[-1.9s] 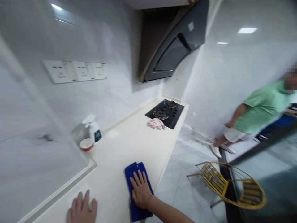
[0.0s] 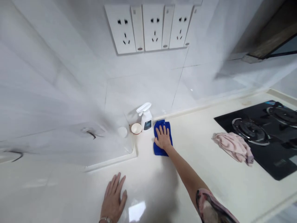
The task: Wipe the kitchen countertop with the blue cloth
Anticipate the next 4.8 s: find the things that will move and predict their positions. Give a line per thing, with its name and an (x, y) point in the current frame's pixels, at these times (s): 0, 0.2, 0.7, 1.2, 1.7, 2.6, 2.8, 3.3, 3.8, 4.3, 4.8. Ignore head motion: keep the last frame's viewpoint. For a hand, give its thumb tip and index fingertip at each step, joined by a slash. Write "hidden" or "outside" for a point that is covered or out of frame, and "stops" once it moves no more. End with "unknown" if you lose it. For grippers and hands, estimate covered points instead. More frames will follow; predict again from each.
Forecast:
blue cloth: (162, 138) (161, 155) (186, 213) (224, 196) (190, 132) (156, 190) (157, 217) outside (75, 191) (72, 192) (78, 174)
left hand: (124, 192)/(124, 176) (127, 191)/(126, 177) (128, 188)/(127, 172) (126, 188)/(126, 173) (126, 191)/(126, 175) (126, 191)/(127, 177) (124, 187)/(127, 177) (45, 222)/(63, 206) outside (69, 191)/(67, 180) (85, 170)/(82, 160)
right hand: (156, 138)/(157, 128) (153, 158)/(153, 145) (182, 221)/(175, 198) (211, 182)/(219, 171) (181, 130)/(188, 123) (144, 197)/(144, 174) outside/(141, 198) outside (57, 200)/(65, 180) outside/(108, 215) outside/(121, 211)

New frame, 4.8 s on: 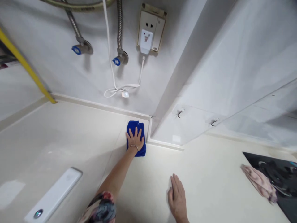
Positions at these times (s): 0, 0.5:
blue cloth: (136, 138) (140, 130)
left hand: (143, 138)/(140, 129) (146, 131)/(146, 124)

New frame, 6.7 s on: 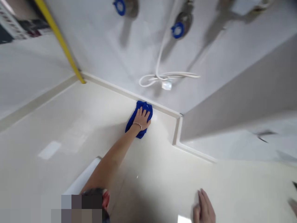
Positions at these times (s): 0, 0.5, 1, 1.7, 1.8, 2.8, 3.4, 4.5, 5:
blue cloth: (139, 119) (157, 148) (167, 204) (140, 186) (138, 180) (139, 124) (180, 192) (235, 214) outside
left hand: (150, 120)/(149, 112) (169, 154)/(170, 143) (183, 222)/(185, 199) (153, 188)/(151, 171) (151, 180)/(149, 165) (149, 125)/(143, 115) (195, 199)/(190, 178) outside unknown
right hand: (197, 205)/(200, 193) (199, 203)/(202, 192) (201, 205)/(202, 192) (202, 208)/(203, 194) (202, 208)/(203, 194) (202, 205)/(204, 191) (209, 210)/(206, 196) outside outside

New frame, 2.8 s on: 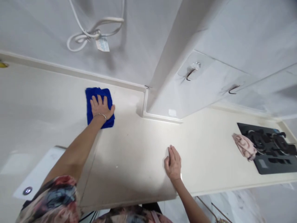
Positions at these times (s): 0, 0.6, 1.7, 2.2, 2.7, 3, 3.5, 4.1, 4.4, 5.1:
blue cloth: (100, 108) (150, 155) (196, 156) (209, 163) (204, 162) (216, 170) (239, 171) (219, 144) (217, 131) (197, 127)
left hand: (113, 106)/(104, 98) (163, 155)/(159, 142) (199, 167)/(205, 162) unknown
right hand: (168, 158)/(169, 148) (173, 159)/(170, 151) (203, 179)/(206, 171) (209, 163)/(217, 158) (199, 156)/(211, 153) (211, 163)/(221, 160) (236, 163)/(247, 165) (214, 138)/(223, 133) (212, 126)/(220, 122) (191, 125)/(195, 116)

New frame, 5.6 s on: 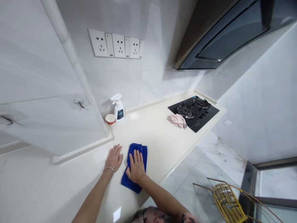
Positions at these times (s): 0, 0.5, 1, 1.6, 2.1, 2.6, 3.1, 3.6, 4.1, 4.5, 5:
blue cloth: (135, 167) (137, 173) (138, 174) (124, 182) (51, 205) (31, 205) (46, 168) (47, 162) (43, 173) (46, 166) (42, 172)
left hand: (121, 154)/(121, 147) (131, 169)/(129, 167) (120, 184)/(121, 180) (109, 192)/(108, 187) (36, 200)/(25, 199) (51, 190)/(32, 188) (56, 169)/(57, 154) (56, 159)/(58, 149) (49, 172)/(54, 161) (59, 154)/(62, 146) (57, 160)/(60, 151)
right hand: (126, 169)/(130, 154) (146, 169)/(150, 161) (131, 182)/(128, 173) (133, 163)/(135, 157) (120, 185)/(118, 175) (122, 188)/(118, 177) stops

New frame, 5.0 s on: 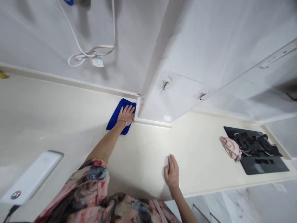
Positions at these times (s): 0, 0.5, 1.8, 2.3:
blue cloth: (122, 116) (127, 140) (134, 176) (76, 184)
left hand: (133, 114)/(133, 107) (139, 134)/(136, 125) (147, 172)/(146, 159) (95, 169)/(90, 157)
right hand: (168, 166)/(169, 156) (167, 166)/(168, 156) (193, 176)/(196, 166) (193, 175)/(196, 167)

